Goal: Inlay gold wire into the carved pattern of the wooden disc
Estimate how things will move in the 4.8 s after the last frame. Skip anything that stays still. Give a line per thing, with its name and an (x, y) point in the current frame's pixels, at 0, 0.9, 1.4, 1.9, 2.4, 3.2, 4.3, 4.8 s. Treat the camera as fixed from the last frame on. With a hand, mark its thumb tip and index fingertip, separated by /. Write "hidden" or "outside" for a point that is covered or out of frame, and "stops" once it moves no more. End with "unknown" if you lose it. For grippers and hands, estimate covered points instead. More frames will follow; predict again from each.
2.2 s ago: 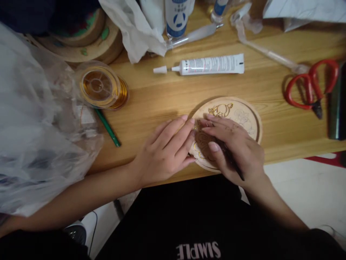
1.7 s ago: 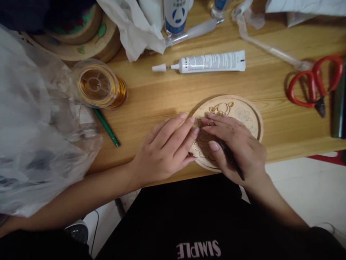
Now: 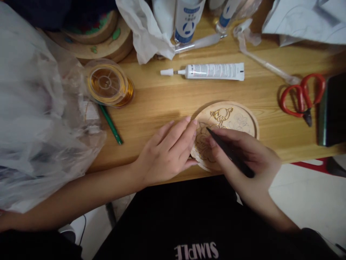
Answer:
black tweezers: (230, 152) (229, 155) (225, 150) (222, 149) (224, 148) (228, 138) (241, 134) (230, 124)
thin gold wire strand: hidden hidden (196, 128) (196, 128) (196, 128) (191, 124) (194, 116) (192, 116)
left hand: (200, 159)/(195, 132) (197, 157)/(193, 137) (199, 158)/(193, 136) (195, 157)/(193, 136) (195, 156)/(193, 135) (195, 155)/(193, 135) (194, 155)/(195, 140) (195, 154)/(196, 136)
right hand: (210, 147)/(212, 131) (207, 146)/(211, 135) (206, 142)/(205, 135) (203, 142)/(203, 135) (204, 144)/(203, 140) (208, 142)/(202, 142) (220, 141)/(212, 134) (212, 136)/(201, 136)

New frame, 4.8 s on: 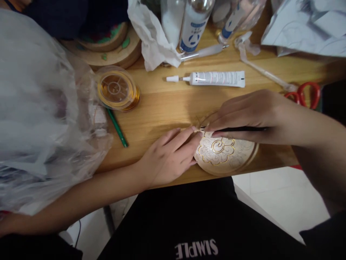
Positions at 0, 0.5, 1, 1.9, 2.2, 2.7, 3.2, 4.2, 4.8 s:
black tweezers: (234, 129) (229, 127) (231, 128) (230, 130) (230, 132) (228, 138) (230, 141) (234, 138) (231, 141)
thin gold wire strand: (198, 121) (196, 120) (198, 120) (198, 120) (199, 123) (199, 127) (203, 121) (207, 119) (206, 120)
left hand: (199, 157)/(199, 139) (197, 154)/(200, 140) (196, 153)/(198, 141) stops
right hand: (217, 140)/(206, 140) (215, 139)/(204, 136) (217, 138)/(206, 130) (216, 139)/(205, 136) (216, 139)/(208, 138) (211, 141)/(206, 144) (211, 142)/(201, 140) (214, 140)/(206, 139) (208, 142)/(208, 136)

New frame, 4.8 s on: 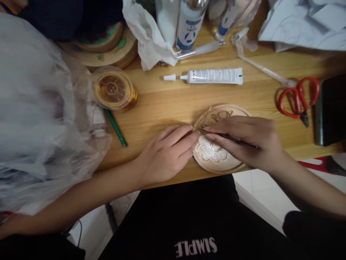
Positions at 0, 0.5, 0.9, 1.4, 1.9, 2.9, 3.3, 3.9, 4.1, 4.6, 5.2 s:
black tweezers: (229, 138) (223, 146) (217, 150) (230, 148) (231, 150) (224, 147) (223, 147) (225, 147) (223, 148) (220, 149) (216, 152)
thin gold wire strand: (204, 118) (203, 126) stops
right hand: (207, 140)/(206, 134) (206, 139)/(202, 138) (203, 142)/(200, 135) (215, 141)/(216, 134) (214, 142)/(216, 135) (208, 142)/(205, 133) (206, 142)/(205, 134) (206, 140)/(205, 134) (206, 139)/(206, 134) (205, 139)/(205, 136) (202, 143)/(200, 135)

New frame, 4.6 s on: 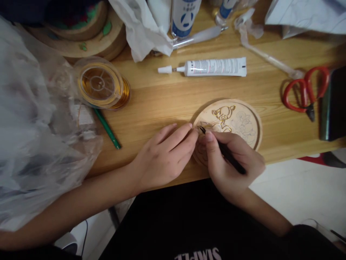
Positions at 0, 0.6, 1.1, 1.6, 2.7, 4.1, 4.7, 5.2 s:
black tweezers: (223, 149) (218, 152) (230, 146) (244, 147) (234, 150) (220, 155) (221, 155) (224, 154)
left hand: (190, 150)/(197, 140) (189, 152)/(198, 138) (187, 149)/(196, 138) (187, 148)/(198, 137) (196, 160)/(197, 137) (195, 156)/(193, 139) stops
right hand: (206, 139)/(206, 135) (202, 142)/(201, 134) (209, 142)/(206, 136) (217, 143)/(218, 134) (214, 139)/(216, 128) (206, 141)/(205, 129) stops

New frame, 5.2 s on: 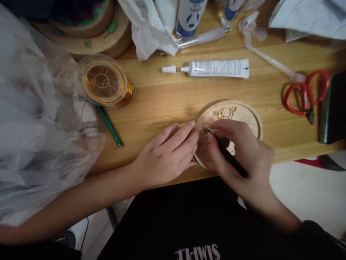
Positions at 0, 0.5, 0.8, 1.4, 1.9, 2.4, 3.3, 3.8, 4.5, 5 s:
black tweezers: (226, 154) (230, 152) (229, 151) (228, 152) (229, 151) (231, 150) (249, 139) (276, 121) (269, 187) (291, 149)
round patterned wooden disc: (228, 136) (228, 136) (228, 136) (228, 136) (228, 136) (228, 136) (228, 136) (227, 141) (217, 155) (219, 152)
left hand: (196, 157)/(197, 138) (196, 156)/(198, 137) (196, 156)/(201, 135) (195, 156)/(197, 139) (196, 157)/(198, 137) (196, 157)/(199, 137) (196, 156)/(199, 137) (199, 160)/(203, 140) (199, 151)/(205, 131) (223, 167)/(220, 137)
right hand: (209, 142)/(208, 130) (211, 140)/(216, 127) (211, 141)/(215, 127) (212, 141)/(213, 128) (213, 140)/(213, 130) (212, 140)/(208, 139) (222, 137)/(224, 128) (254, 116)/(259, 109) (250, 173)/(253, 168) (258, 146)/(260, 143)

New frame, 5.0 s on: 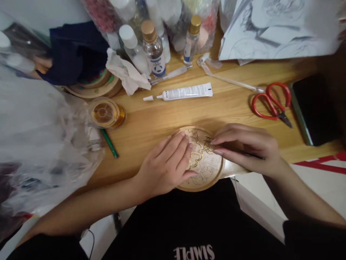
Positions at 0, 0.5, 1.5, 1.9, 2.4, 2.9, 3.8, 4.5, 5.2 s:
black tweezers: (236, 151) (223, 143) (219, 133) (220, 132) (222, 131) (227, 138) (212, 149) (215, 147) (219, 134)
thin gold wire strand: (197, 135) (197, 135) (197, 134) (197, 134) (197, 132) (198, 129) (197, 128) (194, 127) (193, 126)
left hand: (197, 171)/(192, 145) (203, 176)/(195, 142) (202, 175)/(194, 140) (202, 173)/(195, 139) (201, 172)/(195, 140) (200, 180)/(196, 142) (201, 176)/(195, 140) stops
right hand: (216, 151)/(213, 147) (213, 146)/(204, 140) (210, 140)/(198, 135) (208, 139)/(199, 136) (208, 138)/(203, 134) (209, 141)/(203, 133) (202, 145)/(194, 138) (201, 143)/(195, 143) (213, 137)/(201, 138)

